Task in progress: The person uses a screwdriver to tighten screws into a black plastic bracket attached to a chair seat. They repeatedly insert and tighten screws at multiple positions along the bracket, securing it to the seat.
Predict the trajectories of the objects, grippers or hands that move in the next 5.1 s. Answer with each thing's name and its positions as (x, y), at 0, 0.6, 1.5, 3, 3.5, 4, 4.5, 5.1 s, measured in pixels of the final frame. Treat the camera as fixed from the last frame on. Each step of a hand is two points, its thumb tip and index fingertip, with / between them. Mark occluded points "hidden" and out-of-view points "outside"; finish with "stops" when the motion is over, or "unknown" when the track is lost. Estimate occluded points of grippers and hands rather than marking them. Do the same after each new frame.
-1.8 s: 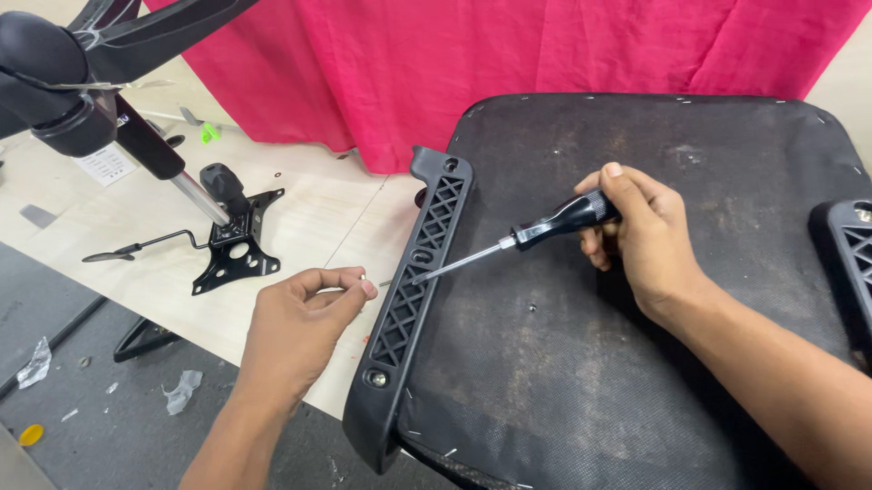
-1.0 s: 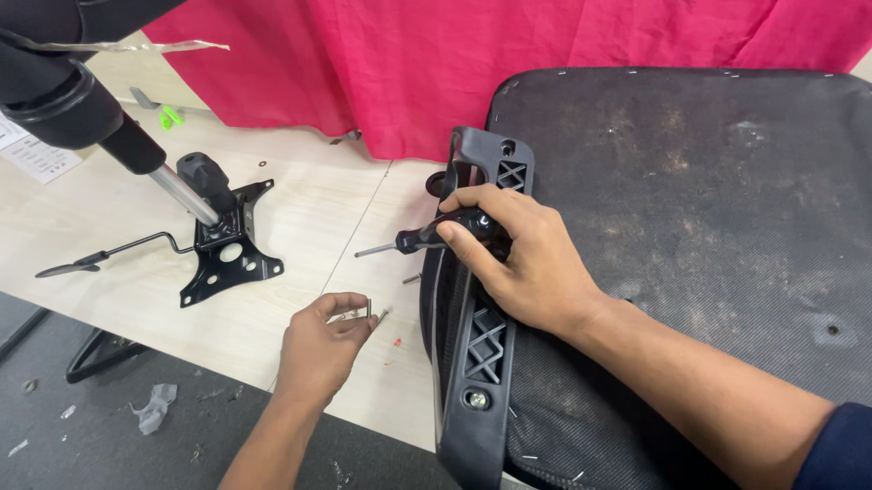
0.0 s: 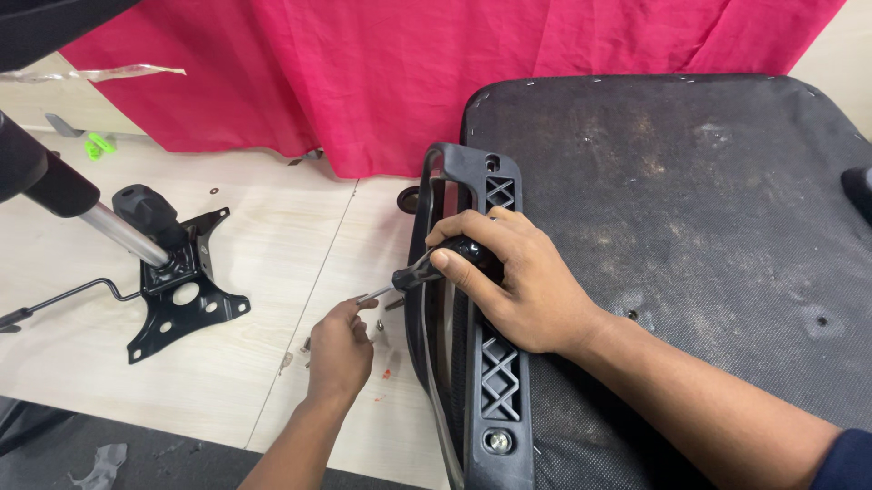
black-handled screwdriver: (422, 272) (417, 262) (521, 291) (580, 329) (585, 336) (593, 336) (622, 383) (654, 390)
silver screw: (499, 441) (499, 441) (499, 441) (524, 451) (514, 447) (518, 452) (529, 457) (532, 470)
left hand: (357, 330)/(370, 307) (400, 327)/(404, 329) (420, 368)/(459, 387) (485, 352)/(437, 369) (482, 348)/(444, 372) (478, 350)/(453, 382) (483, 348)/(470, 393) (480, 343)/(469, 367)
right hand: (441, 263)/(435, 246) (463, 227)/(455, 221) (583, 161)/(552, 209) (505, 333)/(518, 163) (494, 346)/(539, 187) (506, 323)/(564, 172) (522, 409)/(562, 244) (563, 400)/(590, 234)

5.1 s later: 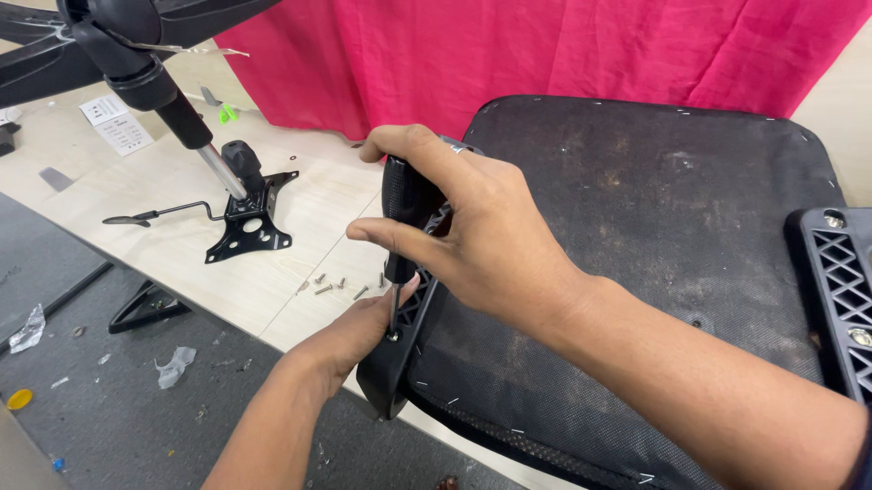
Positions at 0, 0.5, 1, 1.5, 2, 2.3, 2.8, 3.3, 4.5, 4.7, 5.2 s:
black-handled screwdriver: (403, 242) (382, 246) (384, 247) (379, 241) (372, 229) (398, 247) (389, 243) (413, 248) (407, 247) stops
right hand: (351, 231)/(361, 143) (327, 230)/(336, 162) (339, 257)/(321, 159) (342, 237)/(301, 147) (321, 238)/(299, 178) (332, 225)/(320, 157) (340, 276)/(321, 175) (351, 241)/(345, 165) (346, 185)/(367, 176) (357, 206)/(375, 182) (348, 171)/(359, 163)

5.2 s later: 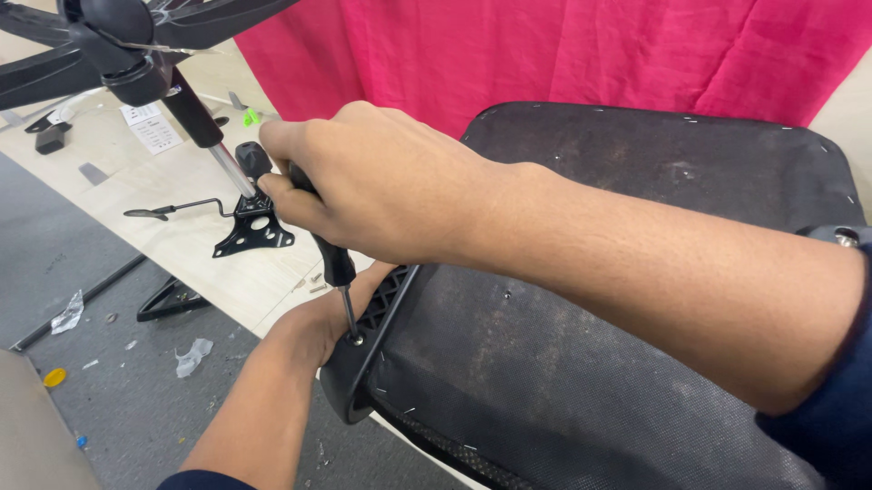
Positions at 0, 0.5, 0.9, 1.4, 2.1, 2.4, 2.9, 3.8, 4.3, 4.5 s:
black-handled screwdriver: (334, 256) (333, 274) (333, 281) (338, 289) (354, 252) (346, 271) (325, 278) (337, 265) (363, 272) (365, 266)
left hand: (420, 265)/(417, 296) (441, 254)/(433, 284) (440, 253)/(431, 284) (442, 250)/(431, 282) (440, 251)/(429, 284) (436, 249)/(425, 283) (415, 258)/(407, 291) (422, 261)/(411, 296) (425, 256)/(413, 292) (427, 255)/(414, 291)
right hand: (268, 184)/(289, 175) (238, 220)/(300, 202) (251, 202)/(273, 182) (269, 234)/(280, 211) (288, 195)/(349, 199) (283, 210)/(309, 195) (212, 236)/(280, 201) (274, 203)/(304, 196) (298, 221)/(405, 231) (337, 213)/(398, 212)

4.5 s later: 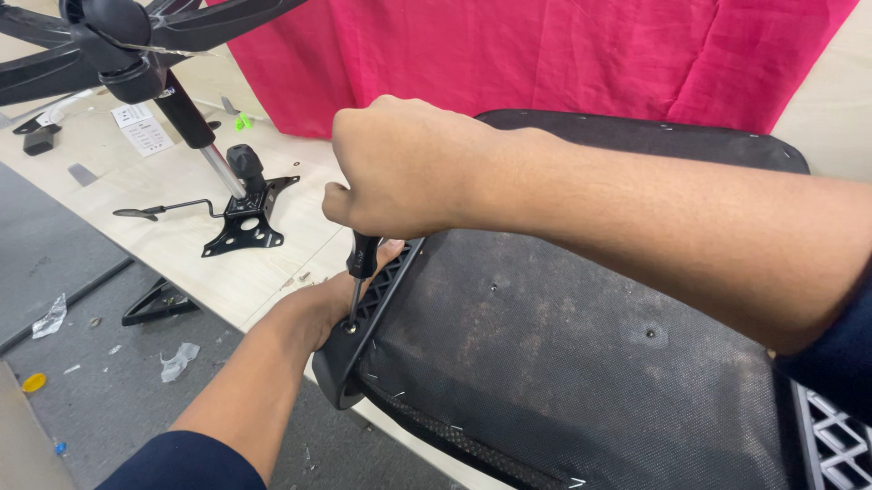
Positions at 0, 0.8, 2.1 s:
black-handled screwdriver: (364, 245) (348, 256) (319, 246)
left hand: (421, 245)/(408, 283) (412, 239)/(399, 280) (409, 238)/(391, 276)
right hand: (339, 194)/(395, 195) (326, 245)/(386, 224) (243, 199)/(279, 185)

